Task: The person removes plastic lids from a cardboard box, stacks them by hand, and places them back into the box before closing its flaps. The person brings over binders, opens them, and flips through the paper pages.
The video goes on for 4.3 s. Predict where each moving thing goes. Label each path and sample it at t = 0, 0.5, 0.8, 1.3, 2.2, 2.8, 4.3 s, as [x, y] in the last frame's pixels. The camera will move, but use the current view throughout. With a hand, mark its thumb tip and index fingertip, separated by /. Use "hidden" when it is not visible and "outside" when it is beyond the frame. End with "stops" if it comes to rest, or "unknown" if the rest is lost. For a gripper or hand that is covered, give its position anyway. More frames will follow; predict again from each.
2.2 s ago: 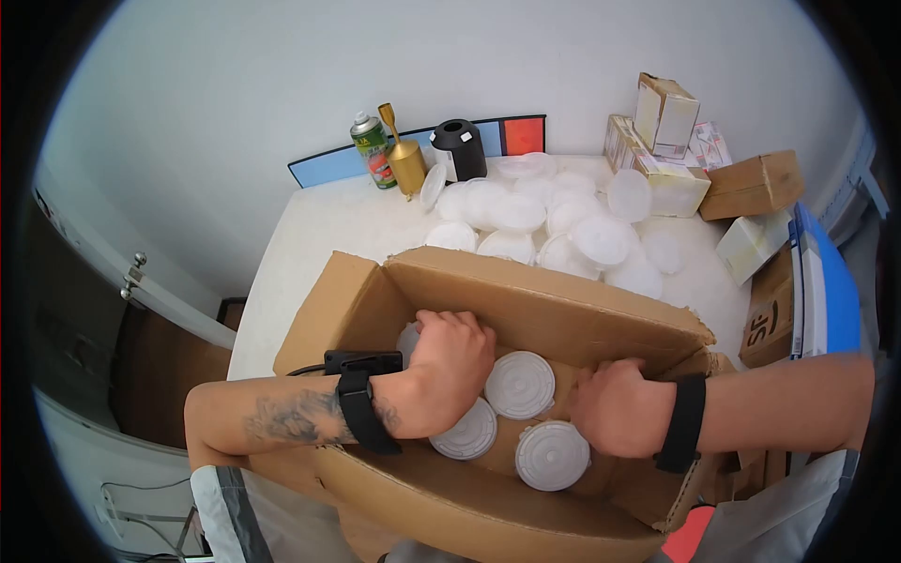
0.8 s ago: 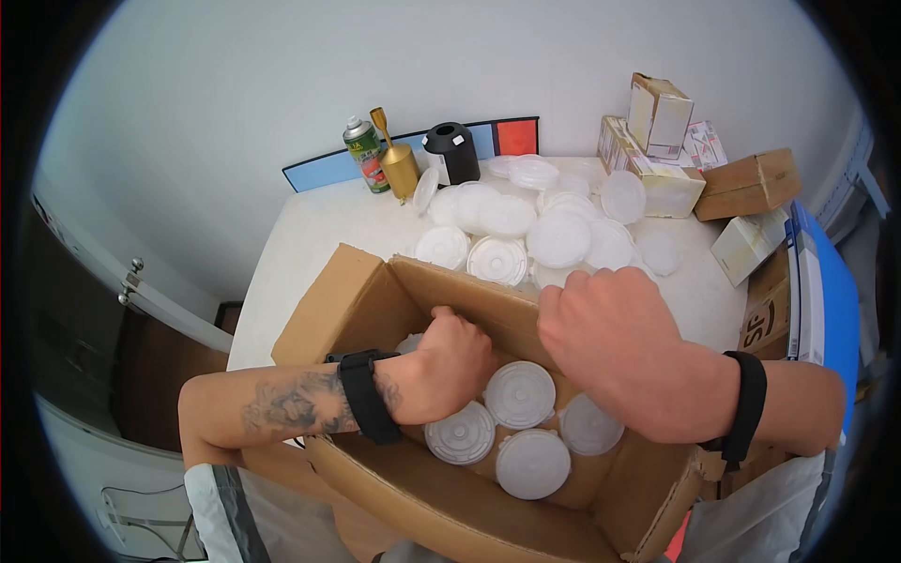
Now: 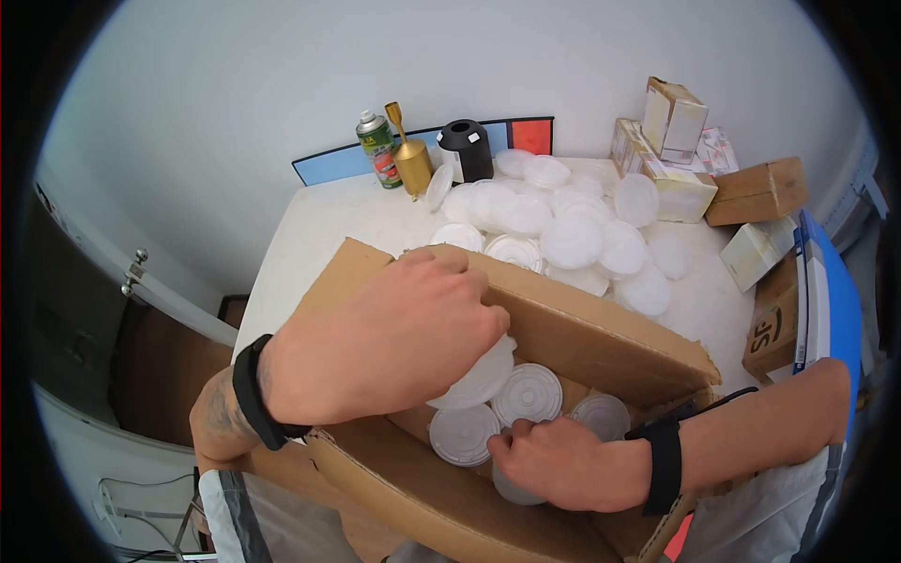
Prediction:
translucent plastic lid: [472, 369] [567, 226] hidden hidden hidden hidden hidden
translucent plastic lid: [524, 473] [513, 473] [531, 426] [588, 170] [573, 238] [573, 238] hidden
translucent plastic lid: hidden [505, 395] [505, 395] [505, 395] [520, 414] [522, 478] [515, 444]
left hand: [451, 337]/[474, 325] [511, 150]/[507, 115] [508, 361]/[509, 353] [514, 294]/[530, 259] [523, 412]/[515, 377] [497, 469]/[527, 433] [462, 414]/[477, 385]
right hand: [547, 471]/[518, 443] [553, 468]/[524, 444] [570, 414]/[575, 388] [616, 159]/[634, 167] [624, 433]/[628, 427] [552, 391]/[535, 361] [598, 362]/[603, 334]

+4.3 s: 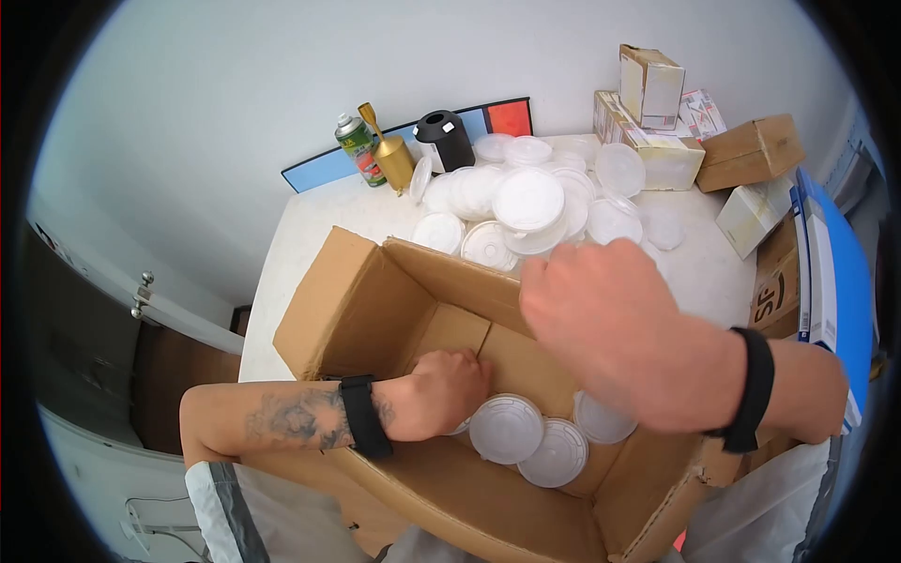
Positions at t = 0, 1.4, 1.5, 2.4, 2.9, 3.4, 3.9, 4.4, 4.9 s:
open cardboard box: [504, 397] [504, 397] [504, 397] [504, 397] [504, 397] [518, 409] [337, 291] [285, 299] [293, 298]
translucent plastic lid: [552, 452] [539, 467] [533, 466] hidden hidden hidden hidden hidden hidden
translucent plastic lid: [507, 429] [480, 432] [469, 418] hidden hidden hidden hidden hidden hidden
left hand: [450, 401]/[465, 372] [488, 431]/[504, 409] [479, 419]/[492, 399] [594, 434]/[635, 419] [562, 438]/[652, 374] [465, 316]/[474, 275] [182, 321]/[186, 293] [218, 327]/[221, 323] [252, 395]/[219, 325]
right hand: [570, 339]/[571, 309] [560, 449]/[552, 425] [553, 468]/[544, 447] [642, 180]/[667, 139] [671, 235]/[679, 182] [753, 294]/[744, 270] [693, 285]/[680, 278] [620, 332]/[626, 303] [581, 247]/[602, 206]

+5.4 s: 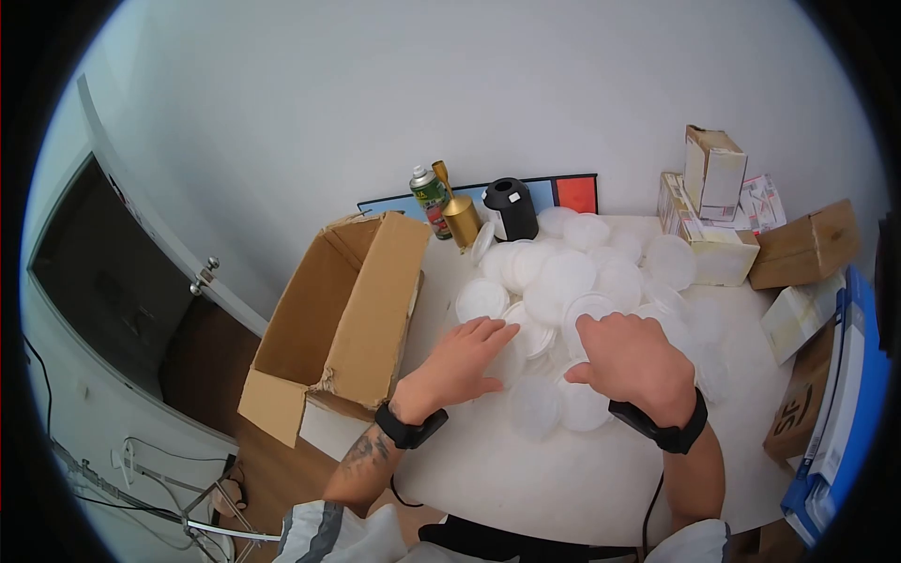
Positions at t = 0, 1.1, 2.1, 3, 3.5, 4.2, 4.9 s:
stack of plastic lids: hidden [513, 336] [495, 342] [323, 360] [338, 410] [335, 417] [335, 417]
left hand: [500, 379]/[518, 327] [459, 311]/[493, 303] [416, 314]/[474, 311] [282, 476]/[272, 444] [395, 530]/[379, 528] [505, 469]/[498, 411] [484, 409]/[453, 345]
right hand: [574, 373]/[599, 345] [550, 322]/[557, 293] [470, 385]/[477, 338] [309, 381]/[299, 343] [314, 415]/[317, 387] [527, 349]/[504, 325] [491, 338]/[463, 291]

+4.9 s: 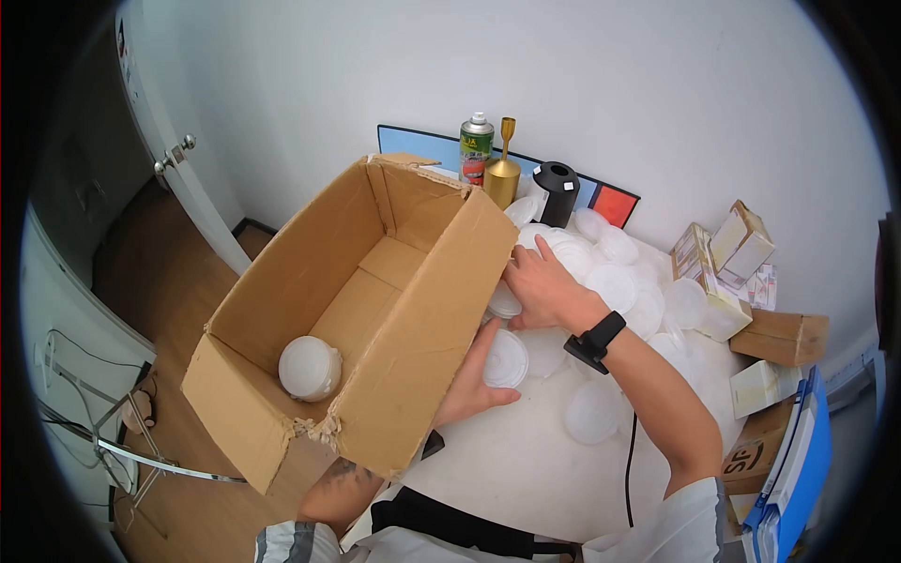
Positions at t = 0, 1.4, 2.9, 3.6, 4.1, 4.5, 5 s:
stack of plastic lids: [501, 360] [546, 340] [523, 362] [308, 301] [275, 352] [296, 359] [288, 355]
left hand: [508, 393]/[489, 316] [498, 321]/[539, 310] [486, 331]/[538, 330] [469, 366]/[501, 376] unknown
right hand: [517, 317]/[504, 259] [537, 374]/[571, 310] [514, 415]/[544, 341] [326, 354]/[307, 278] [279, 378]/[280, 324] [288, 360]/[325, 345] [275, 344]/[297, 348]

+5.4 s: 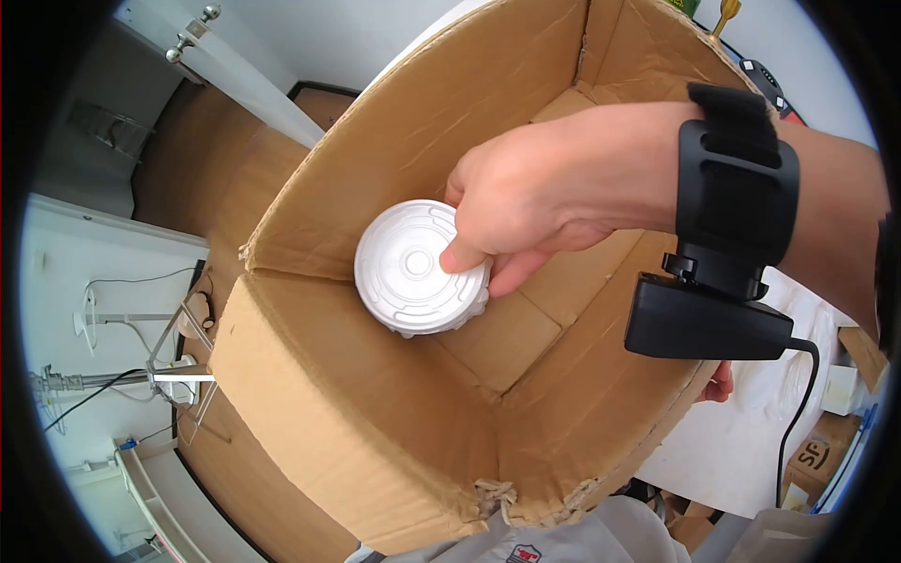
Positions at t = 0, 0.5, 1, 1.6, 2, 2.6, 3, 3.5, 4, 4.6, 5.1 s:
stack of plastic lids: [421, 267] [415, 300] [408, 277] stops
stack of plastic lids: hidden hidden hidden [859, 285] [866, 341] [845, 352] hidden [872, 307] [871, 314] stops
right hand: [436, 243]/[469, 254] [444, 293]/[481, 267] [857, 227]/[863, 203] [846, 320]/[869, 287] [853, 364]/[874, 345] [834, 379]/[858, 352] unknown

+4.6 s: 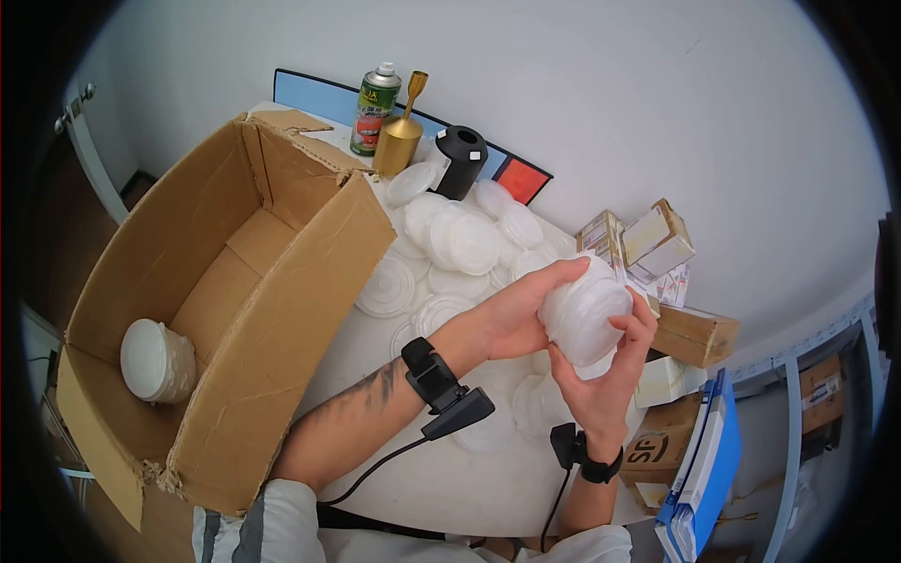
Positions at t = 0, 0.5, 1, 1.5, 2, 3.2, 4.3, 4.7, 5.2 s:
stack of plastic lids: [586, 314] [584, 316] [597, 313] [165, 289] [180, 308] [203, 301] stops
stack of plastic lids: hidden hidden hidden hidden hidden hidden [493, 212] [551, 232] [521, 237]
left hand: [579, 254]/[608, 271] [582, 267]/[607, 288] [585, 248]/[633, 306] [538, 256]/[572, 289] [538, 312]/[539, 335] [471, 241]/[457, 195] [494, 235]/[481, 197] [522, 235]/[529, 210] [478, 178]/[524, 194]
right hand: [556, 346]/[613, 315] [548, 351]/[614, 315] [573, 340]/[639, 298] [165, 330]/[185, 240] [162, 347]/[206, 288] [533, 245]/[554, 204] [531, 309]/[551, 264] [596, 212]/[599, 201] [531, 241]/[556, 210]

